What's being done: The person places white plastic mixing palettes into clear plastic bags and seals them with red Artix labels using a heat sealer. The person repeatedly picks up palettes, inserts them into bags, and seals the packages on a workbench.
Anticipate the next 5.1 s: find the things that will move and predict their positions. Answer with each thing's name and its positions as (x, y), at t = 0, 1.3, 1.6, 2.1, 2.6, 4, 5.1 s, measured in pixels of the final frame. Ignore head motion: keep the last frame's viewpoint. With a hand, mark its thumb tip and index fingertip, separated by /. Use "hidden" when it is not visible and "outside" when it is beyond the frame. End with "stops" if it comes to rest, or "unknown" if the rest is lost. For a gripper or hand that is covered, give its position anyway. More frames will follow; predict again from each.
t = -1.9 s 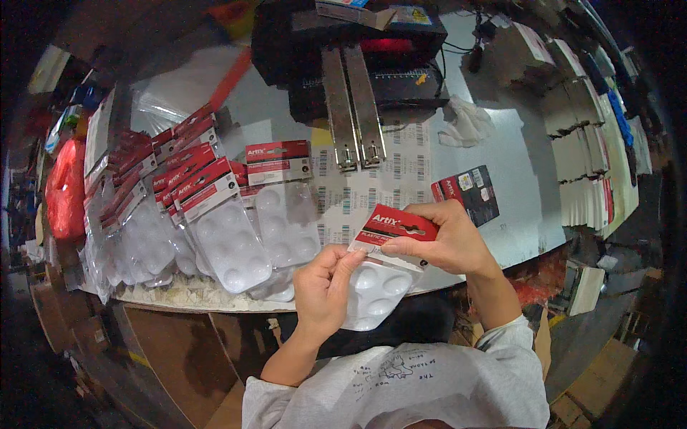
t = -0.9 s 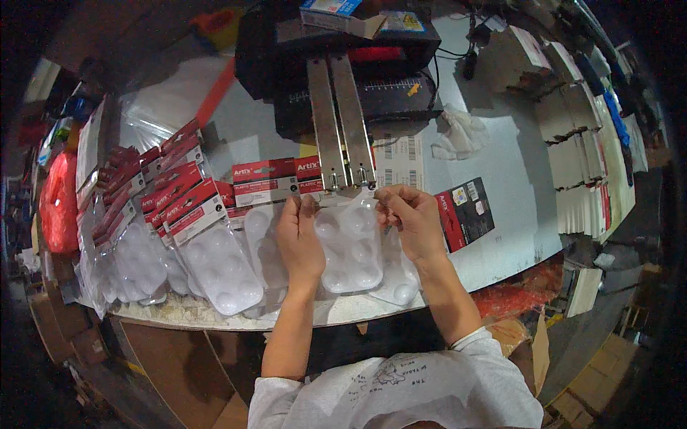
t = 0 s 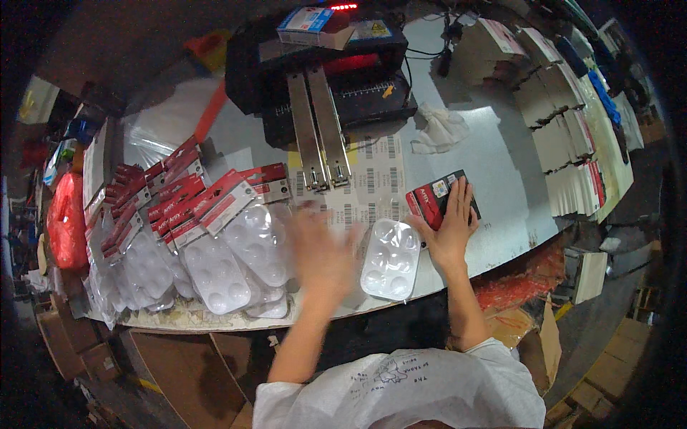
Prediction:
bagged white palette: (262, 242) (262, 242) (262, 242) (262, 242) (262, 242) (262, 242) (288, 211)
bagged white palette: (391, 260) (356, 278) (356, 303) (358, 294) (338, 287) (247, 255) (242, 238)
red Artix header card: (223, 202) (223, 202) (223, 202) (223, 202) (223, 202) (223, 202) (276, 159)
red Artix header card: (440, 201) (458, 211) (374, 243) (364, 236) (331, 226) (225, 195) (208, 198)
left hand: (341, 232)/(316, 216) (339, 241)/(345, 231) (345, 264)/(353, 259) (335, 259)/(338, 260) (305, 249)/(312, 254) (236, 211)/(212, 195) (318, 223)/(297, 190)
right hand: (412, 219)/(460, 184) (443, 215)/(466, 189) (378, 244)/(381, 227) (373, 236)/(377, 223) (381, 248)/(377, 250) (426, 210)/(471, 175) (345, 246)/(353, 201)

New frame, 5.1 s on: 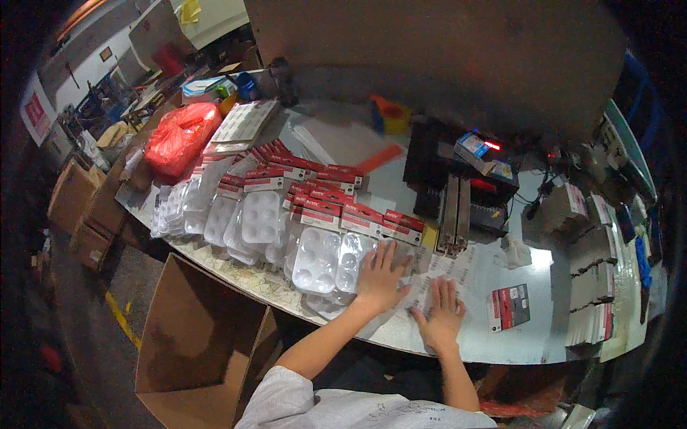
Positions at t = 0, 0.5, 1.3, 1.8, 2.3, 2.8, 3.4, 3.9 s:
bagged white palette: (400, 264) (392, 259) (359, 244) (318, 223) hidden hidden hidden hidden
bagged white palette: (354, 263) (351, 255) (324, 246) (290, 229) hidden hidden hidden hidden
red Artix header card: (403, 227) (398, 224) (364, 208) (326, 191) hidden hidden hidden hidden
red Artix header card: (362, 221) (358, 214) (327, 207) (295, 193) hidden hidden hidden hidden
sheet of barcode stickers: (440, 273) (467, 280) (472, 278) (476, 279) (475, 289) stops
left hand: (408, 285)/(408, 255) (403, 281)/(396, 249) (367, 262)/(368, 236) (334, 246)/(335, 219) (335, 250)/(341, 223) (471, 359)/(492, 349) (488, 387)/(506, 377) (488, 393)/(505, 385)
right hand: (414, 311)/(437, 283) (459, 313)/(481, 285) (469, 314)/(487, 289) (477, 313)/(494, 290) (473, 373)/(500, 358) outside outside outside

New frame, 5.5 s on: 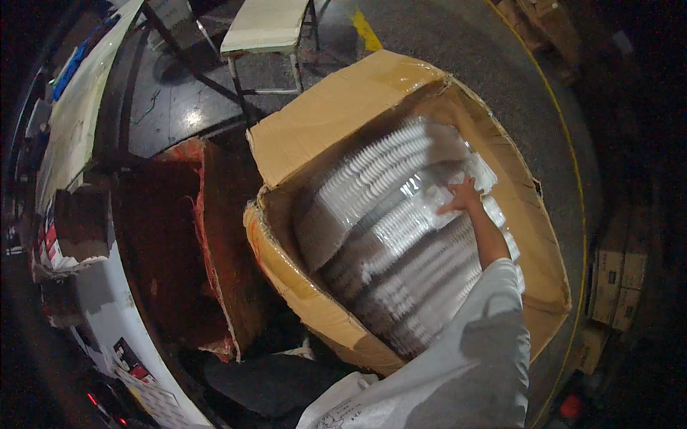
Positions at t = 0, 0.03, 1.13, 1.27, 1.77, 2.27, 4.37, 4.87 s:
stack of bagged white palettes: (451, 191) (450, 189) (443, 197) (443, 197) (437, 195) (435, 197) hidden hidden
stack of bagged white palettes: (480, 172) (480, 172) (480, 172) (480, 172) (480, 172) (480, 172) (467, 178) (464, 182)
left hand: (211, 364)/(196, 345) (212, 365)/(197, 345) (370, 331)/(380, 312) (376, 327)/(381, 310) (374, 328)/(370, 312) (375, 330)/(371, 310) unknown
right hand: (439, 216)/(449, 187) (440, 215)/(450, 187) (431, 220)/(444, 190) (430, 220)/(444, 189) (432, 217)/(446, 184) (425, 218)/(442, 186) (451, 195)/(474, 167) (454, 196)/(473, 164)

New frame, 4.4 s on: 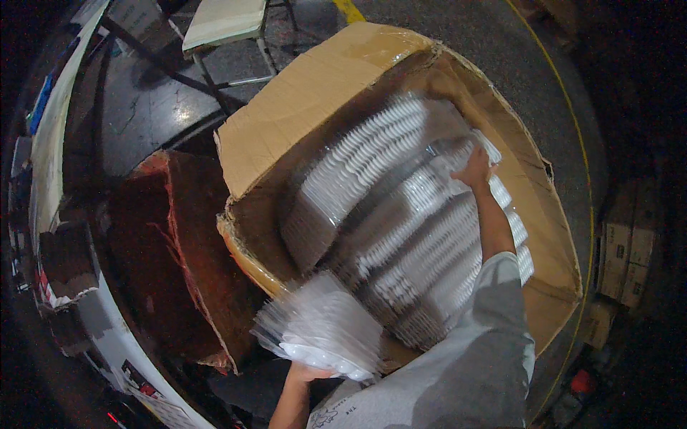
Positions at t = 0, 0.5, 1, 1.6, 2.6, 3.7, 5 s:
stack of bagged white palettes: hidden hidden hidden (270, 383) outside outside outside
stack of bagged white palettes: (470, 156) (468, 160) (461, 168) (388, 253) outside outside outside
right hand: (454, 174)/(477, 142) (458, 176)/(476, 140) (455, 178)/(478, 148) (410, 301)/(411, 250) outside/(198, 425) outside/(194, 425) outside/(169, 426)

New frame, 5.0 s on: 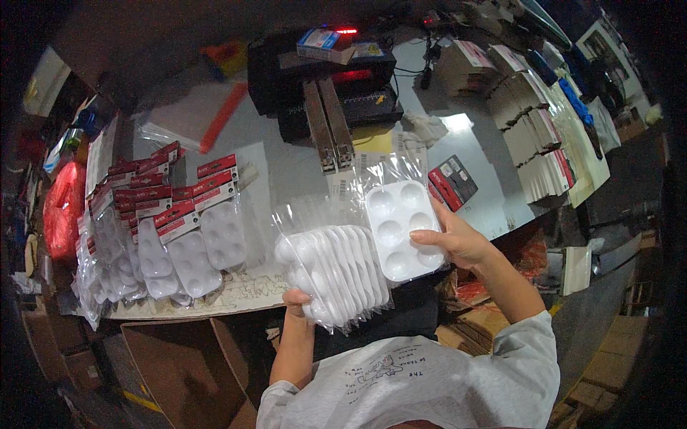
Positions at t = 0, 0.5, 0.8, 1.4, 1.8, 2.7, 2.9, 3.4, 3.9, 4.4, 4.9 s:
stack of bagged white palettes: (331, 270) (303, 281) (299, 310) (288, 307) (300, 299) (286, 321) (295, 323) (307, 261) (341, 254) (331, 256) (335, 257)
small stack of bagged white palettes: hidden hidden hidden hidden hidden hidden hidden hidden hidden (383, 232) (509, 200)
left hand: (285, 277)/(309, 250) (265, 298)/(281, 263) (275, 309)/(284, 270) (275, 316)/(233, 291) (305, 334)/(287, 308) (281, 353)/(267, 313) (306, 356)/(290, 309) (313, 263)/(297, 242) (350, 255)/(331, 236) (349, 255)/(329, 234) (345, 259)/(330, 240)
right hand: (416, 235)/(410, 199) (425, 231)/(458, 170) (342, 374)/(348, 283) (309, 332)/(317, 263) (321, 328)/(321, 265) (315, 316)/(321, 260) (314, 326)/(317, 273) (343, 299)/(346, 270) (433, 230)/(434, 215) (397, 260)/(416, 221) (516, 204)/(508, 198)

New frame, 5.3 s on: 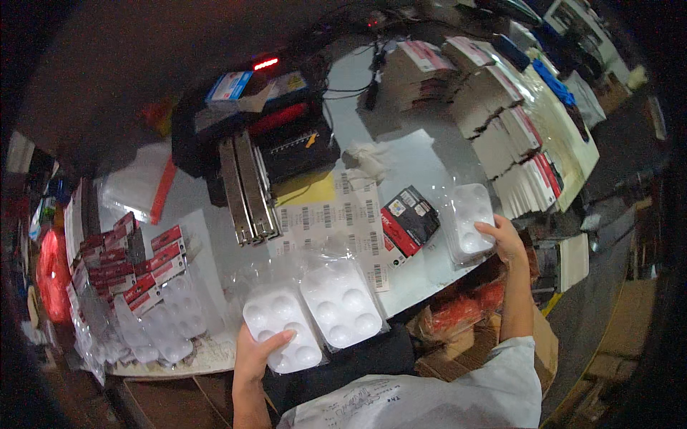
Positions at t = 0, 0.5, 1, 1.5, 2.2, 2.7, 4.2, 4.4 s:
stack of bagged white palettes: (281, 327) (285, 324) (286, 320) (292, 318) stops
small stack of bagged white palettes: (470, 220) (470, 226) (419, 247) (412, 259) (430, 266) (484, 235) stops
left hand: (292, 333)/(277, 308) (295, 328)/(279, 304) (294, 323)/(278, 297) (291, 336)/(230, 296) (442, 281)/(420, 236) (472, 279)/(468, 206) (471, 229)/(450, 221) (482, 230)/(457, 238)
right hand: (477, 225)/(474, 219) (478, 229)/(476, 225) (465, 235)/(466, 226) (444, 272)/(467, 263) (421, 288)/(446, 263) (461, 268)/(482, 229) (491, 240)/(496, 229) (482, 241)/(488, 223)

